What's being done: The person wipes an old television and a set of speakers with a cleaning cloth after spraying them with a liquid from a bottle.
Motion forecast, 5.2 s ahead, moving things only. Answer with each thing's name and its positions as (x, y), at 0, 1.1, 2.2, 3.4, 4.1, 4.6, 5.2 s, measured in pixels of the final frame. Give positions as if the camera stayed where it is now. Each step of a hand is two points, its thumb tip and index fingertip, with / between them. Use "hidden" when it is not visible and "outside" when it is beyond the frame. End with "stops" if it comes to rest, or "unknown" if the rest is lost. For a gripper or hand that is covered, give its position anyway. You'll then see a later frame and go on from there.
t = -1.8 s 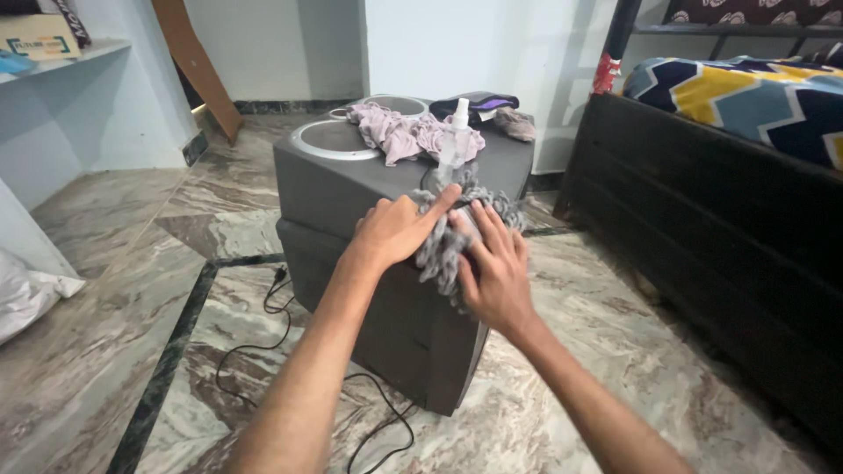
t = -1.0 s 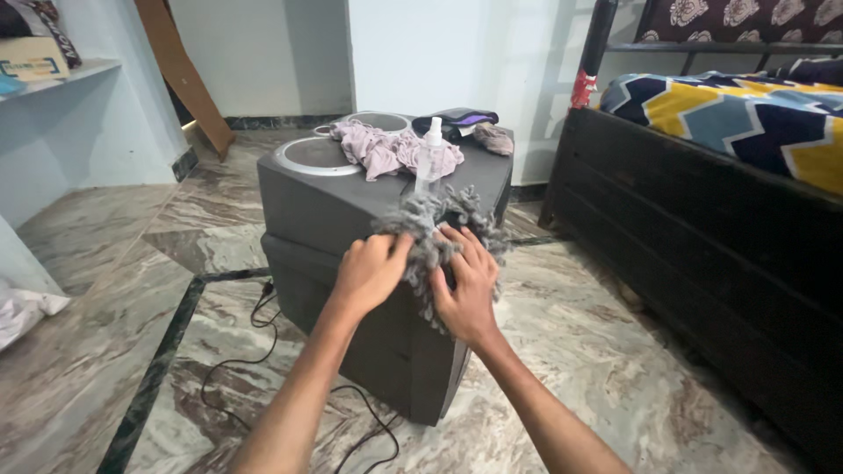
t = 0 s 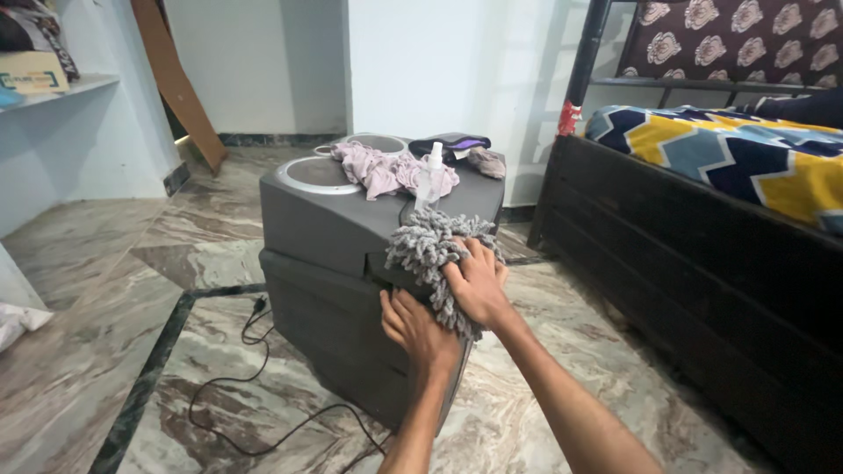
grey shaggy microfiber mop head: (443, 261) (431, 270) (424, 266) (406, 266) (400, 266) (449, 239) (463, 203)
old grey CRT television: (378, 279) (367, 279) (373, 269) (397, 281) (389, 282) (408, 261) (408, 261)
left hand: (446, 310)/(400, 286) (449, 316)/(405, 286) (423, 307)/(383, 286) (408, 316)/(357, 284) (397, 319)/(355, 289) (351, 278)/(337, 290) (373, 191)/(380, 174)
right hand: (447, 265)/(453, 241) (428, 289)/(432, 253) (425, 283)/(431, 256) (395, 281)/(406, 247) (396, 286)/(404, 254) (458, 259)/(454, 231) (464, 212)/(462, 193)

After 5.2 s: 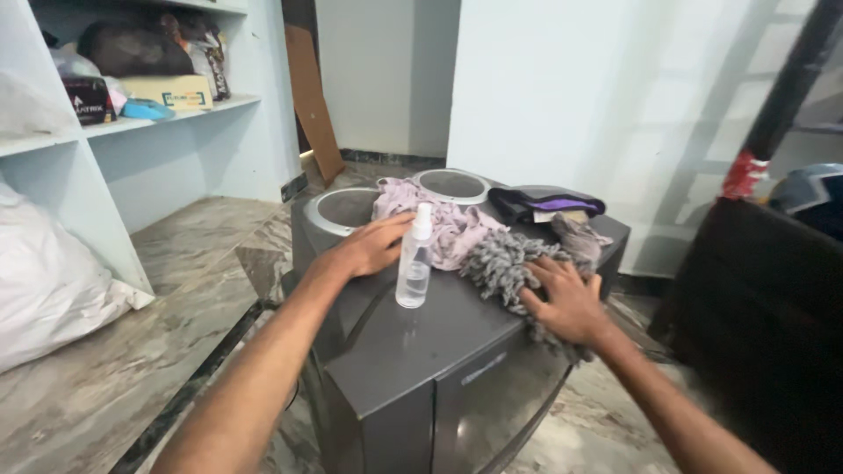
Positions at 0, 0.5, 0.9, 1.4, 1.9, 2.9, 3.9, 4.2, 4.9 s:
grey shaggy microfiber mop head: (527, 280) (528, 268) (495, 297) (479, 280) (429, 309) (413, 352) (454, 298) (506, 281) (523, 289)
clear spray bottle: (415, 259) (415, 259) (404, 229) (376, 211) (372, 225) stops
left hand: (407, 244)/(422, 224) (384, 206)/(395, 196) (418, 251)/(397, 222) (393, 242)/(368, 230) (380, 253)/(355, 231) (366, 258)/(356, 243) (356, 260)/(352, 248) (360, 264)/(343, 247) (359, 365)/(360, 338)
right hand: (523, 296)/(531, 265) (514, 275)/(523, 248) (485, 314)/(482, 277) (459, 275)/(460, 251) (408, 333)/(414, 294) (418, 384)/(396, 340) (438, 312)/(441, 279) (474, 284)/(487, 256) (508, 287)/(523, 271)

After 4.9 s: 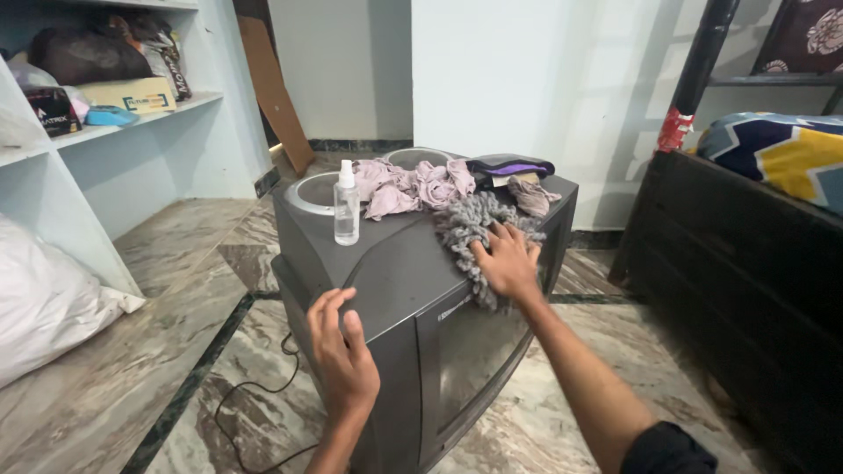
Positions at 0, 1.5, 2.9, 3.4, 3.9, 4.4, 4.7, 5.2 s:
grey shaggy microfiber mop head: (485, 244) (435, 354) (369, 304) (315, 344) (223, 357) (285, 282) (291, 298) (299, 281)
left hand: (350, 306)/(348, 289) (361, 325)/(318, 308) (365, 335)/(305, 318) (277, 343)/(291, 324) (170, 351)/(210, 332) (282, 257)/(233, 257) (292, 276)/(283, 265) (303, 272)/(289, 257)
right hand: (471, 242)/(484, 229) (376, 400)/(387, 378) (358, 317)/(364, 304) (310, 309)/(297, 280) (307, 339)/(301, 319) (323, 340)/(314, 309) (320, 341)/(311, 309) (326, 335)/(306, 307)

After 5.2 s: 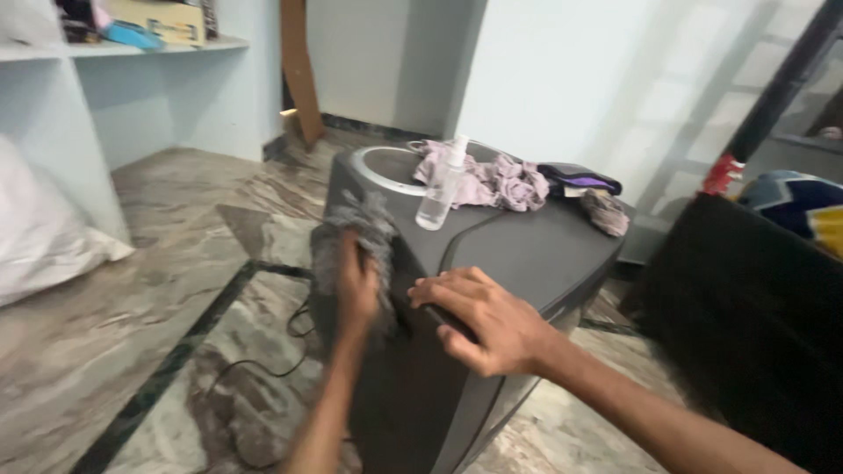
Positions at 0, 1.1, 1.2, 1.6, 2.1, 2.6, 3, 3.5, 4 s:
grey shaggy microfiber mop head: (356, 263) (338, 258) (344, 262) (373, 360) (354, 275) (367, 348) (336, 262) (353, 324) (345, 296)
left hand: (364, 254)/(347, 235) (347, 257)/(339, 247) (356, 272)/(349, 256) (384, 365)/(375, 346) (370, 280)/(367, 264) (380, 350)/(366, 327) (346, 258)/(340, 248) (353, 324)/(347, 305) (354, 295)/(348, 283)
right hand: (449, 337)/(421, 300) (449, 335)/(421, 299) (451, 336)/(422, 301) (435, 354)/(402, 306) (442, 342)/(409, 293) (432, 352)/(399, 308) (439, 342)/(402, 300) (428, 340)/(394, 301) (436, 347)/(404, 305)

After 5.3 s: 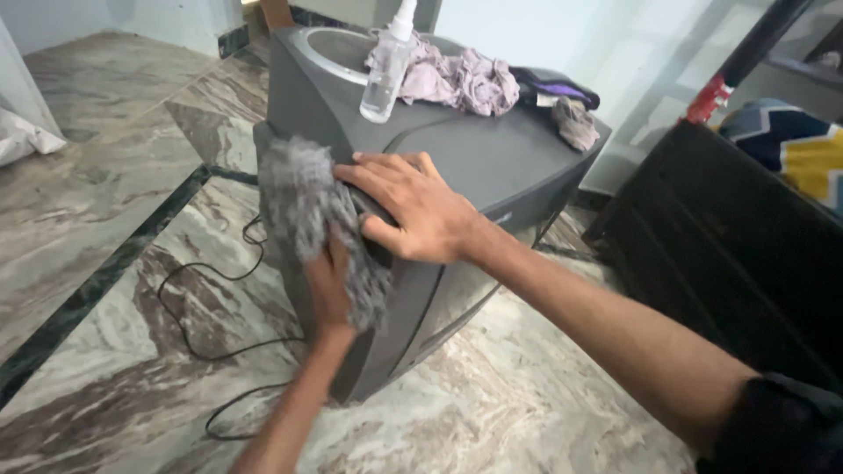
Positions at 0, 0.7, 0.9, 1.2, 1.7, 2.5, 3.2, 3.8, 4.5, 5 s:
grey shaggy microfiber mop head: (320, 224) (300, 137) (307, 206) (271, 149) (305, 130) (280, 231) (331, 260) (324, 271) (304, 300) (307, 229)
left hand: (340, 234)/(332, 212) (308, 158)/(290, 128) (308, 237)/(301, 220) (262, 150)/(257, 142) (315, 168)/(305, 137) (299, 264)/(294, 251) (352, 260)/(342, 233) (337, 287)/(328, 263) (309, 298)/(313, 295) (325, 227)/(318, 203)
right hand: (371, 229)/(344, 168) (369, 223)/(327, 160) (367, 227)/(335, 186) (367, 228)/(334, 188) (361, 219)/(325, 178) (360, 226)/(327, 185) (356, 224)/(332, 164) (368, 224)/(339, 177) (361, 224)/(331, 180) (347, 227)/(325, 174)

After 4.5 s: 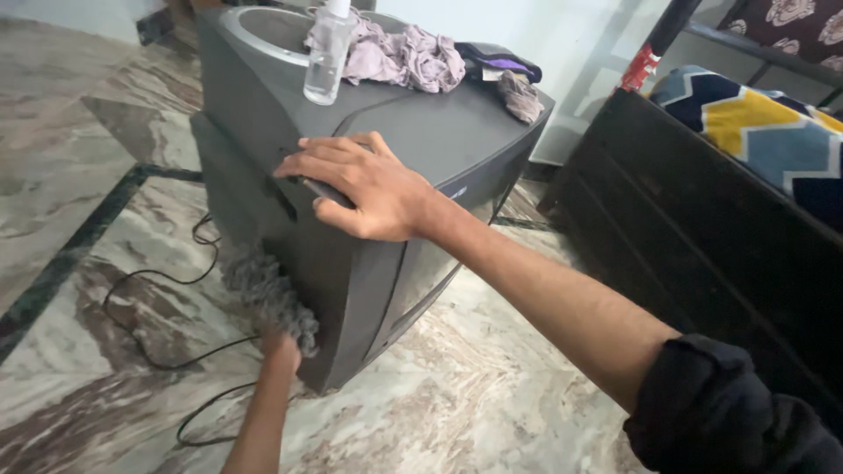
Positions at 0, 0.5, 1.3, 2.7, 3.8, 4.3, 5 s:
grey shaggy microfiber mop head: (270, 296) (264, 224) (272, 191) (262, 266) (218, 203) (242, 217) (275, 303)
left hand: (275, 294)/(280, 290) (284, 220)/(273, 196) (292, 179)/(268, 162) (269, 263)/(257, 248) (211, 174)/(227, 182) (244, 199)/(220, 195) (279, 280)/(292, 288)
right hand: (323, 215)/(284, 170) (308, 219)/(277, 164) (318, 200)/(293, 137) (321, 201)/(276, 162) (326, 193)/(273, 151) (317, 196)/(271, 161) (311, 191)/(267, 158)

